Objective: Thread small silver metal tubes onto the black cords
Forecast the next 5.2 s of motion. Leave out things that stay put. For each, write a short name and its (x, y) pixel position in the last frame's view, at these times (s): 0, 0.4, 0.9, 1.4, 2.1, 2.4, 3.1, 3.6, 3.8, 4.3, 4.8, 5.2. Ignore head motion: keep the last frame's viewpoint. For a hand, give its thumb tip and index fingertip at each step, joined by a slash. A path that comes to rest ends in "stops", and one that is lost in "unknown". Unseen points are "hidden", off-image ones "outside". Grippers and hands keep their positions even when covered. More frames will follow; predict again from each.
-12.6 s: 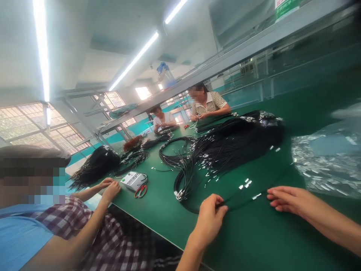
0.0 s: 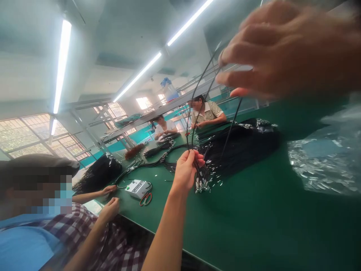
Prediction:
small bunch of black cords: (192, 147) (184, 155) (198, 150) (198, 149) (171, 170) (175, 174) (176, 178) (185, 181) (190, 184) (201, 189) (197, 190) (209, 209)
left hand: (196, 148)/(198, 153) (182, 146)/(186, 148) (202, 143)/(200, 153) (199, 140)/(205, 144) (151, 158)/(155, 158) (157, 158)/(161, 157) (156, 162)/(160, 161) (167, 158)/(172, 161) (181, 167)/(182, 174) (211, 193)/(212, 193) (201, 190)/(202, 190) (210, 207)/(217, 211)
right hand: (233, 86)/(228, 98) (224, 177)/(225, 181) (196, 153)/(198, 157) (196, 157)/(197, 158) (224, 161)/(222, 162) (208, 160)/(211, 170) (204, 156)/(205, 160) (197, 154)/(195, 156) (200, 153)/(199, 155) (204, 152)/(203, 156) (217, 155)/(215, 159) (219, 163)/(220, 167)

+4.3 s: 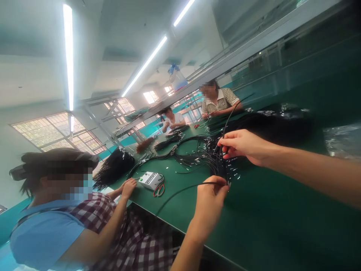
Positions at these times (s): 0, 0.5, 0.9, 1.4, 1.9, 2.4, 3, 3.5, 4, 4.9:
thick bundle of black cords with silver tubes: (218, 169) (218, 169) (218, 169) (218, 169) (218, 169) (239, 196) (220, 193) (217, 196) (218, 197) (221, 197)
small bunch of black cords: (217, 183) (212, 184) (228, 205) (256, 218) (255, 217) (260, 220) (239, 211) (238, 211) (242, 203) (244, 208)
left hand: (228, 187)/(231, 187) (217, 184)/(218, 184) (228, 202)/(236, 207) (243, 219)/(251, 221) (241, 224)/(249, 218) (251, 210)/(236, 183) (218, 187)/(208, 177) (217, 190)/(207, 179) stops
right hand: (219, 142)/(220, 147) (236, 144)/(234, 149) (238, 154)/(240, 158) (287, 194)/(285, 200) unknown

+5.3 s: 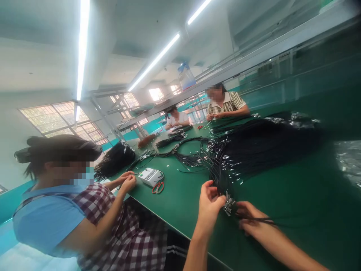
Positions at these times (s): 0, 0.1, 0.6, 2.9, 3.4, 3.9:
thick bundle of black cords with silver tubes: (227, 201) (226, 201) (235, 199) (239, 211) (261, 220) (261, 220)
small bunch of black cords: (257, 219) (262, 219) (268, 209) hidden hidden hidden
roll of clear wrapping film: hidden hidden hidden outside outside (337, 259)
left hand: (224, 197)/(213, 182) (224, 209)/(215, 186) (255, 216)/(233, 179) (329, 239)/(312, 208) unknown
right hand: (238, 220)/(233, 208) (247, 230)/(239, 204) (260, 226)/(248, 198) unknown

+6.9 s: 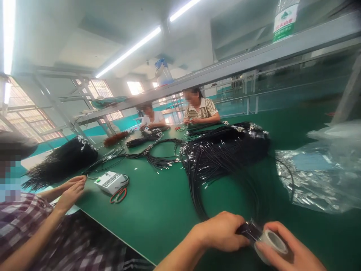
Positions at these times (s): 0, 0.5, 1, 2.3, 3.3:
thick bundle of black cords with silver tubes: (240, 230) (244, 232) (244, 230) (231, 239) (229, 241)
left hand: (249, 247)/(242, 242) (246, 252)/(240, 241) (259, 257)/(242, 237) (244, 257)/(226, 228) outside/(235, 251)

